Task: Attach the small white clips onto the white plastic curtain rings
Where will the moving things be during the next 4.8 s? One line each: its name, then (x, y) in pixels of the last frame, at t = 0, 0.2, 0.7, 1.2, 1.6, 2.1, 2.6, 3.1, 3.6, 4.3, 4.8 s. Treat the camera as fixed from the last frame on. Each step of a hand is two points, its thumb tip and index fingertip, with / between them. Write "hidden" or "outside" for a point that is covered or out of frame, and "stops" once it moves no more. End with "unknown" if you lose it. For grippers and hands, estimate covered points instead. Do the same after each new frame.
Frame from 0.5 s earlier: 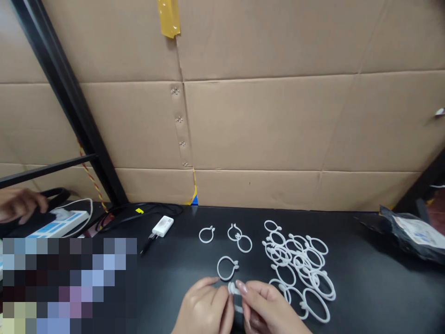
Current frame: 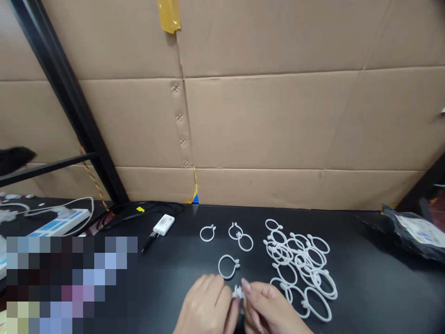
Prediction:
white plastic curtain ring: (227, 266) (227, 266) (227, 266) (227, 266) (227, 266) (227, 266) (228, 260) (233, 296) (238, 297) (238, 295) (237, 299)
left hand: (228, 289)/(228, 310) (225, 289)/(227, 313) (226, 290)/(227, 314) (229, 293)/(228, 314) (231, 290)/(229, 311) (228, 277)/(229, 247) (227, 265)/(235, 244) (227, 280)/(238, 259) (234, 289)/(244, 266) (229, 286)/(242, 279) (228, 289)/(243, 284)
right hand: (245, 279)/(259, 320) (243, 282)/(259, 323) (241, 283)/(257, 325) (239, 290)/(257, 331) (241, 284)/(258, 322) (279, 248)/(273, 243) (256, 263)/(256, 269) (237, 315)/(234, 305) (243, 313)/(246, 311) (246, 282)/(250, 314) (244, 282)/(255, 319)

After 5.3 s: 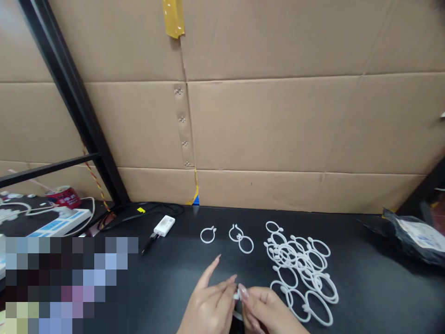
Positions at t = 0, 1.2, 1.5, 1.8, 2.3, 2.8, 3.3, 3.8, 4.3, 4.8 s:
white plastic curtain ring: (238, 302) (239, 303) (239, 297) (239, 302) (239, 310) (238, 310) (239, 312) (239, 313) (241, 314) (241, 317)
left hand: (230, 292)/(243, 290) (232, 292)/(246, 284) (234, 310)/(251, 273) (242, 300)/(249, 279) (243, 309)/(254, 293) (243, 305)/(255, 292) (245, 309)/(257, 300) (245, 312)/(257, 301) stops
right hand: (242, 285)/(256, 326) (246, 284)/(257, 326) (247, 281)/(259, 319) (246, 283)/(258, 326) (246, 288)/outside (246, 288)/outside (244, 293)/outside stops

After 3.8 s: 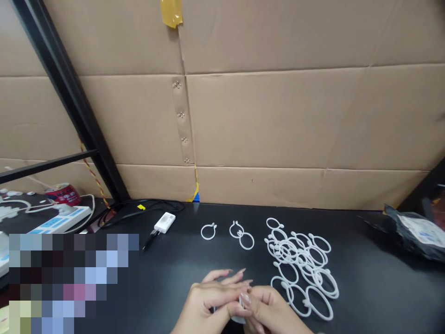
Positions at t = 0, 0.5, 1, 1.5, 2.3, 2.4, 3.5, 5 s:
left hand: (246, 308)/(258, 298) (247, 308)/(259, 296) (249, 308)/(260, 297) (245, 317)/(263, 302) (245, 303)/(255, 285) (247, 299)/(253, 285) (246, 331)/(262, 326) unknown
right hand: (243, 292)/(264, 331) (244, 287)/outside (244, 290)/(264, 332) (243, 310)/(265, 333) (243, 288)/(257, 325) (244, 282)/(261, 326) outside outside

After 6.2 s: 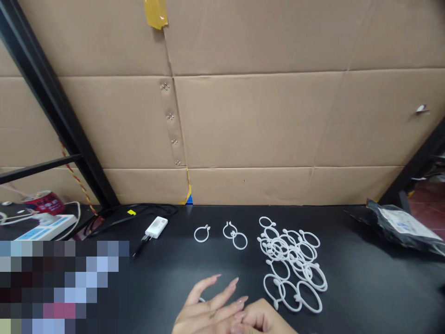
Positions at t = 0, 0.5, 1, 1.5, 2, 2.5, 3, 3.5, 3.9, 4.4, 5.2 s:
white plastic curtain ring: (240, 241) (240, 241) (239, 241) (237, 242) (237, 274) (229, 290) (230, 290) (231, 290) (231, 291) (239, 271) (238, 271)
left hand: (237, 325)/(257, 313) (204, 255)/(212, 240) (192, 240)/(219, 244) (194, 244)/(217, 246) (226, 283)/(229, 259) (230, 294)/(234, 271) (228, 294)/(238, 272) (228, 290)/(238, 277) (229, 290)/(239, 276) (222, 289)/(230, 258) (224, 281)/(228, 272)
right hand: (232, 329)/outside (260, 254)/(269, 262) (239, 255)/(240, 249) (235, 249)/(240, 253) (246, 274)/(248, 283) (240, 289)/(239, 300) (240, 280)/(242, 298) (240, 278)/(241, 301) (241, 276)/(241, 299) (248, 263)/(250, 288) (247, 261)/(250, 288)

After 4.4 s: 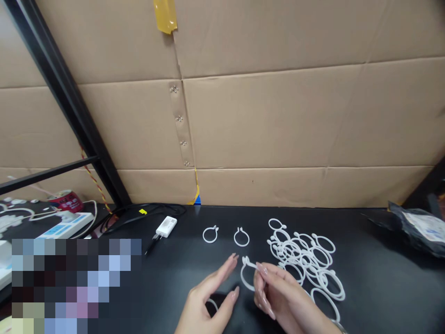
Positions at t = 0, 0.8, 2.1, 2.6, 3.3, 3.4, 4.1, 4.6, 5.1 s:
left hand: (233, 292)/(240, 261) (235, 284)/(238, 275) (237, 298)/(236, 265) (232, 278)/(234, 262) (229, 267)/(241, 268) (230, 269)/(242, 268) (232, 272)/(243, 269) stops
right hand: (259, 267)/(262, 293) (258, 265)/(262, 293) (251, 267)/(260, 295) (252, 269)/(249, 292) (249, 274)/(248, 300) (248, 276)/(247, 303) (255, 265)/(253, 296) stops

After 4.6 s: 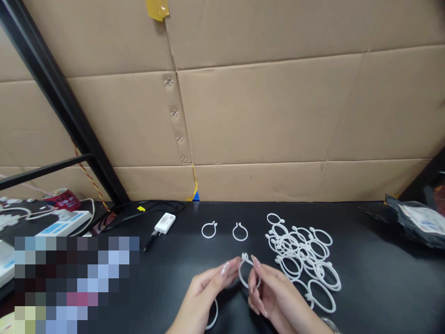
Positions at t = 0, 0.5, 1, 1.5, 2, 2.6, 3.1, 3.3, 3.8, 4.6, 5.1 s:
white plastic curtain ring: (248, 273) (248, 273) (250, 269) (250, 270) (250, 271) (238, 291) (238, 299) (236, 295) (242, 291) stops
left hand: (229, 266)/(240, 262) (228, 267)/(240, 262) (230, 267)/(241, 261) (230, 266)/(241, 260) (230, 266)/(240, 260) (239, 295)/(244, 266) (235, 275)/(248, 274) (228, 274)/(245, 275) (231, 276)/(250, 274) (236, 310)/(247, 273) (221, 280)/(249, 273)
right hand: (255, 258)/(253, 288) (255, 258)/(253, 289) (259, 253)/(270, 287) (259, 253)/(268, 286) (258, 254)/(267, 287) (241, 298)/(252, 327) (239, 313)/outside (241, 307)/outside (247, 290)/(255, 327) (244, 299)/outside (247, 287)/(248, 306)

